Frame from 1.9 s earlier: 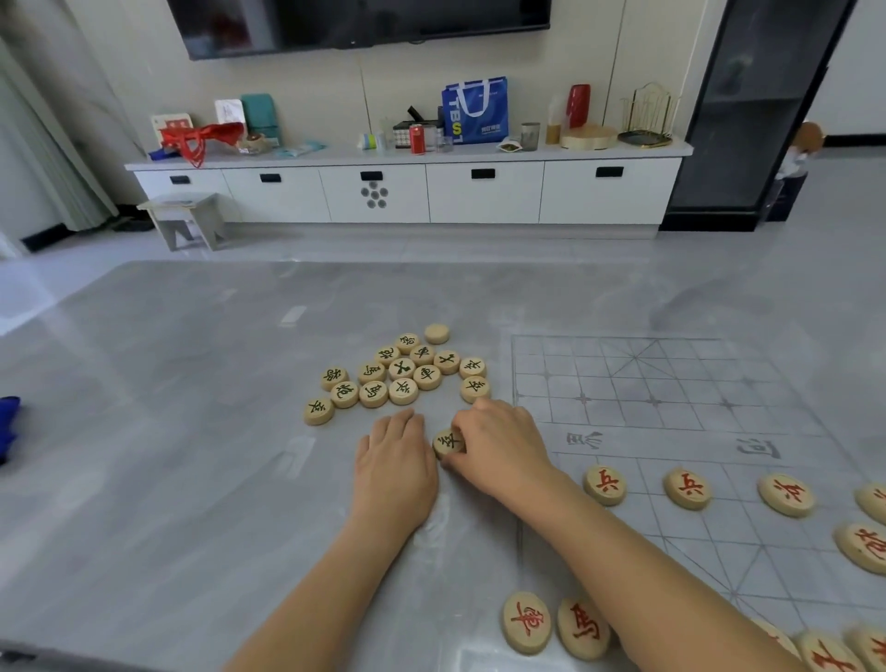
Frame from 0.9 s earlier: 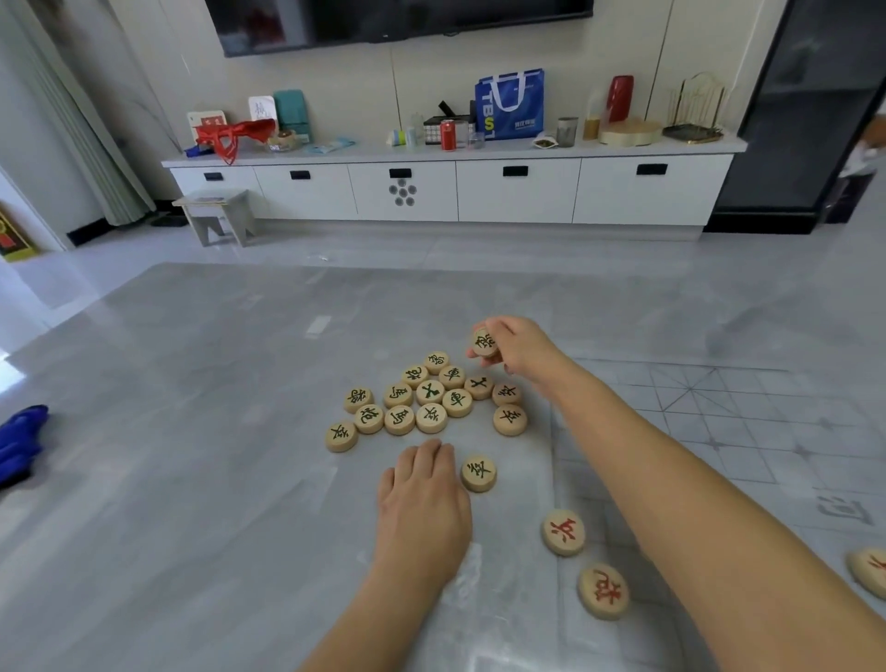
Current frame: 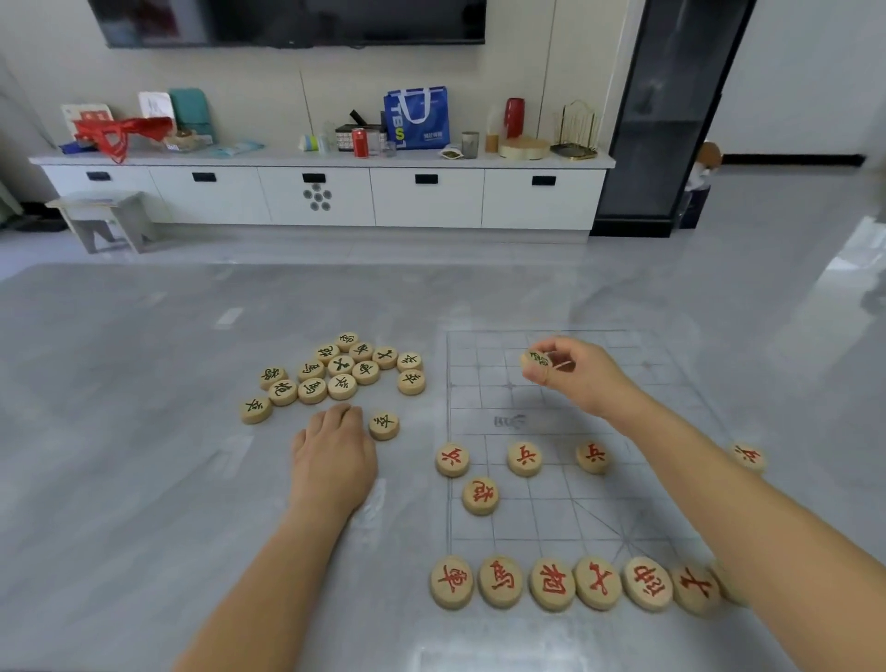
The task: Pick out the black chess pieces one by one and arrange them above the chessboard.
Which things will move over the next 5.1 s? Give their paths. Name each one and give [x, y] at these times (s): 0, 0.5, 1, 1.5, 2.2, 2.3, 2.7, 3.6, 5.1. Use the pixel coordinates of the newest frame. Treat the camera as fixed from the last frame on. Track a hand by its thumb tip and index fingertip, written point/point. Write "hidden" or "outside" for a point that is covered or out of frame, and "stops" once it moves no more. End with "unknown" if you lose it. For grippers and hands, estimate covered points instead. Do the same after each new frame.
black elephant chess piece: [537, 362] [419, 407] [417, 409] [417, 409] [418, 409] [427, 408] stops
left hand: [362, 426]/[356, 406] [361, 425]/[355, 407] [360, 429]/[353, 416] [366, 427]/[357, 416] [369, 430]/[359, 423] [369, 428]/[359, 427] [371, 424]/[365, 420] [373, 428]/[371, 423] [378, 428]/[378, 426]
right hand: [520, 368]/[527, 355] [407, 415]/[412, 388] [559, 367]/[562, 348] [542, 387]/[543, 373] [408, 419]/[417, 394] [417, 416]/[426, 393] [411, 375]/[423, 374] [357, 353]/[348, 358] [255, 413]/[251, 387]

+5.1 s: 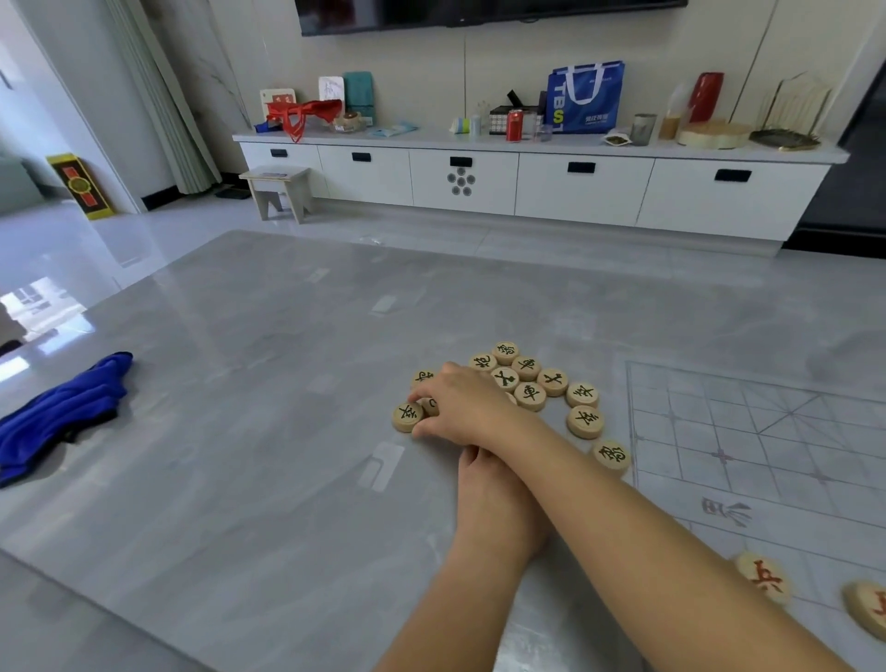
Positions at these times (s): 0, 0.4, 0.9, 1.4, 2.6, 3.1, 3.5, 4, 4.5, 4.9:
black chariot chess piece: [530, 395] [530, 395] [529, 394] [645, 358] [627, 357] stops
black horse chess piece: [468, 406] [468, 406] [468, 406] [468, 406] [468, 406] [484, 403] [502, 403] [526, 412] stops
black soldier chess piece: [501, 407] [501, 407] [501, 407] [513, 412] [516, 414] [516, 414] [531, 420] [553, 432] stops
black soldier chess piece: [407, 416] [407, 416] [407, 416] [407, 416] hidden hidden [483, 429] [496, 432] stops
black cannon chess piece: [431, 405] [431, 405] [431, 405] [431, 405] hidden [457, 393] [476, 392] [495, 399] stops
left hand: [549, 475]/[540, 467] [521, 441]/[522, 423] [518, 414]/[493, 390] [534, 412]/[503, 397] [429, 394]/[442, 367] [443, 396]/[464, 372] [466, 401]/[488, 376] [461, 389]/[472, 368] [455, 384]/[470, 372] [444, 386]/[459, 368]
right hand: [410, 421]/[406, 389] [592, 367]/[586, 358] [520, 404]/[526, 375] [624, 358]/[660, 361] [572, 385]/[570, 379] [616, 429]/[607, 423] [585, 473]/[582, 425] [591, 468]/[604, 428] [590, 465]/[598, 430] [566, 433]/[577, 405]

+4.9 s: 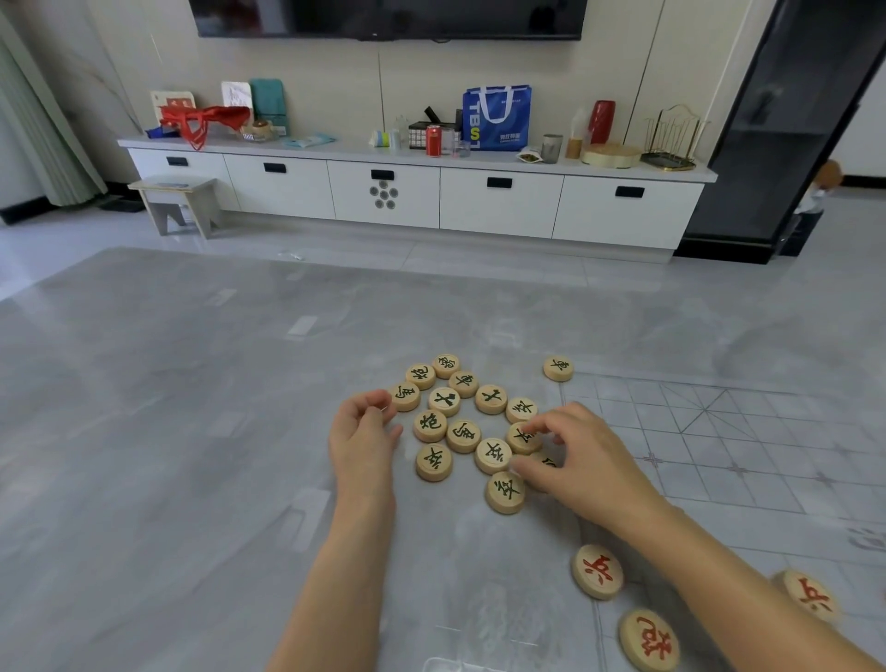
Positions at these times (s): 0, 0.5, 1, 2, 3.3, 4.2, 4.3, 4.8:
black elephant chess piece: [545, 466] [545, 466] [545, 466] [543, 472] [541, 471] [639, 376] [628, 372] [626, 374]
black horse chess piece: [464, 435] [512, 383] [593, 371] stops
left hand: [373, 416]/[388, 394] [376, 420]/[390, 398] [387, 417]/[406, 400] [391, 413]/[411, 402] [389, 391]/[418, 404] stops
right hand: [506, 455]/[515, 423] [492, 390]/[510, 372] [574, 372]/[598, 376] [530, 492]/[533, 442] [529, 485]/[532, 439] [626, 381]/[642, 366] [616, 377]/[633, 366] [588, 370]/[608, 345]

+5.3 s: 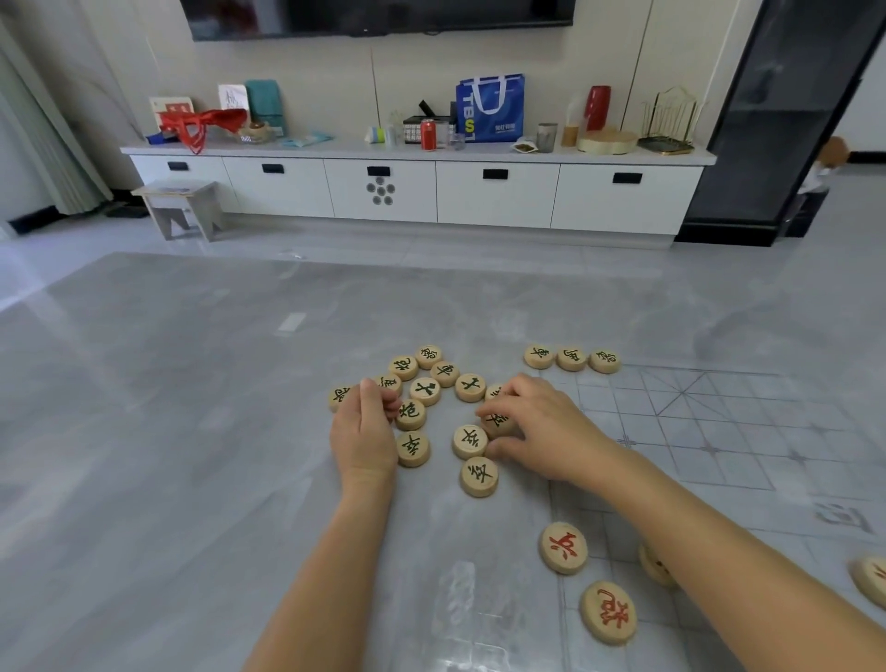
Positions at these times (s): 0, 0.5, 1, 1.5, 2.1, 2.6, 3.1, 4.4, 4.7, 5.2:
black advisor chess piece: [469, 387] [470, 386] [649, 359] [640, 364] stops
black general chess piece: [341, 398] [341, 398] [341, 398] [341, 398] [341, 398] [341, 398] [341, 398] [543, 390] [655, 393] [679, 364]
left hand: [365, 381]/[397, 396] [365, 381]/[397, 399] [366, 383]/[396, 399] [367, 382]/[397, 397] [372, 393]/[393, 398] [374, 394]/[396, 395] [351, 393]/[374, 396] [549, 403]/[533, 366] [589, 421]/[554, 367] [382, 406]/[356, 395]
right hand: [481, 439]/[471, 403] [455, 394]/[475, 376] [631, 362]/[648, 363] [620, 372]/[649, 353] [536, 387]/[546, 361] [408, 458]/[416, 408] [458, 387]/[464, 377] [531, 397]/[541, 372] [619, 393]/[641, 377] [647, 373]/[667, 352]

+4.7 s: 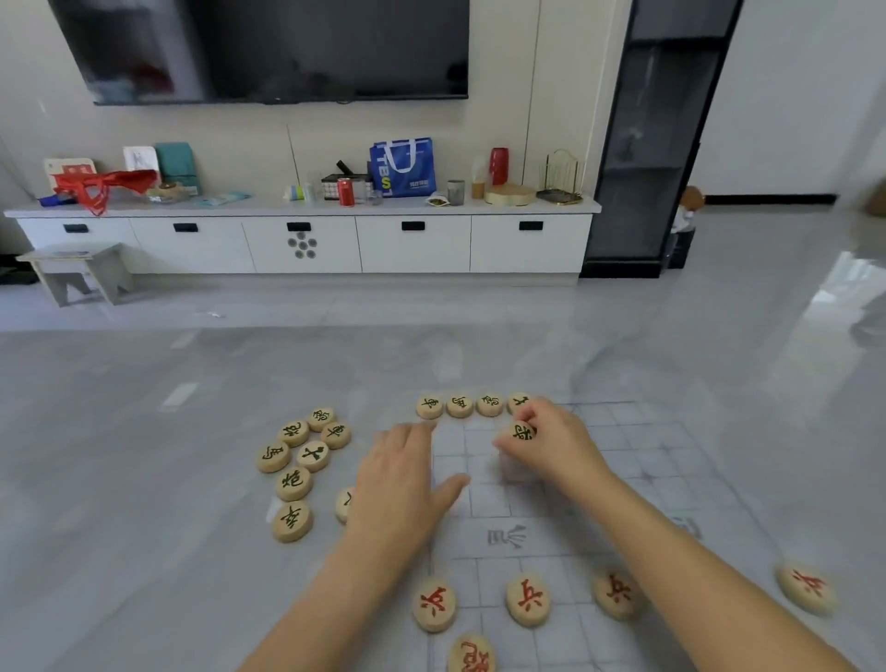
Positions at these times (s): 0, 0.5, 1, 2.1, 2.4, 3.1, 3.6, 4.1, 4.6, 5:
black general chess piece: [522, 434] [552, 402] stops
black soldier chess piece: [388, 451] [388, 451] [388, 451] [398, 451] [465, 435] [431, 482] stops
black soldier chess piece: [381, 480] [381, 480] [381, 480] [381, 480] [381, 480] [381, 480] [376, 481] [458, 459] [508, 473] [503, 476]
left hand: [463, 469]/[432, 419] [264, 478]/[240, 469] [286, 480]/[276, 481] [329, 530]/[308, 490] [335, 527]/[307, 485] [325, 521]/[302, 485] [318, 526]/[303, 486] [323, 520]/[300, 484] stops
right hand: [495, 437]/[515, 418] [529, 412]/[547, 389] [526, 416]/[560, 392] [394, 463]/[400, 440] [459, 445]/[467, 428] [423, 497]/[432, 467] [364, 490]/[375, 458] [451, 470]/[457, 442] [498, 481]/[506, 457] [489, 487]/[498, 454]

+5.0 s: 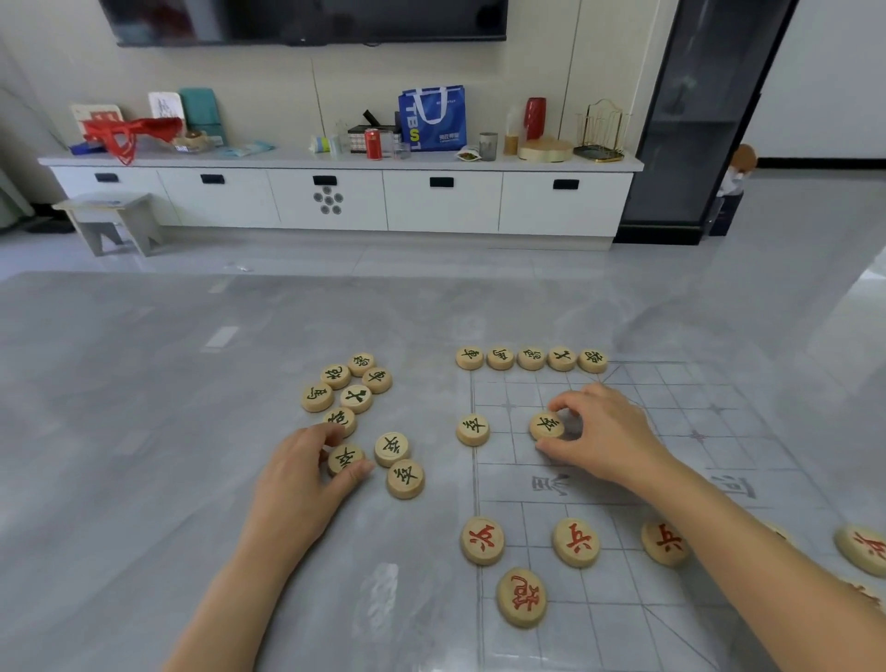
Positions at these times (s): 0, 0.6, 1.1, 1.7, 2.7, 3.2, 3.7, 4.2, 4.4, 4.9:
black soldier chess piece: [392, 448] [392, 448] [437, 425] [559, 414] [623, 428] stops
black soldier chess piece: [404, 478] [404, 478] [404, 478] [404, 478] [404, 478] [404, 478] [384, 491] [529, 437] [610, 426] [774, 431]
black soldier chess piece: [345, 460] [346, 459] [346, 459] [341, 461] [337, 460] [347, 460] [348, 460] [388, 460] [474, 461] [635, 417]
left hand: [367, 459]/[344, 426] [382, 467]/[347, 428] [373, 466]/[347, 423] [371, 470]/[346, 435] [367, 474]/[346, 437] [380, 469]/[354, 437] [379, 467]/[356, 432] [407, 472]/[400, 424] [496, 473]/[484, 416] [663, 427]/[638, 380]
right hand: [532, 437]/[541, 406] [395, 450]/[396, 410] [427, 434]/[432, 404] [547, 425]/[553, 398] [606, 439]/[615, 413] [479, 443]/[485, 403] [378, 506]/[383, 463] [519, 454]/[523, 420] [595, 446]/[601, 415] [750, 440]/[762, 422]

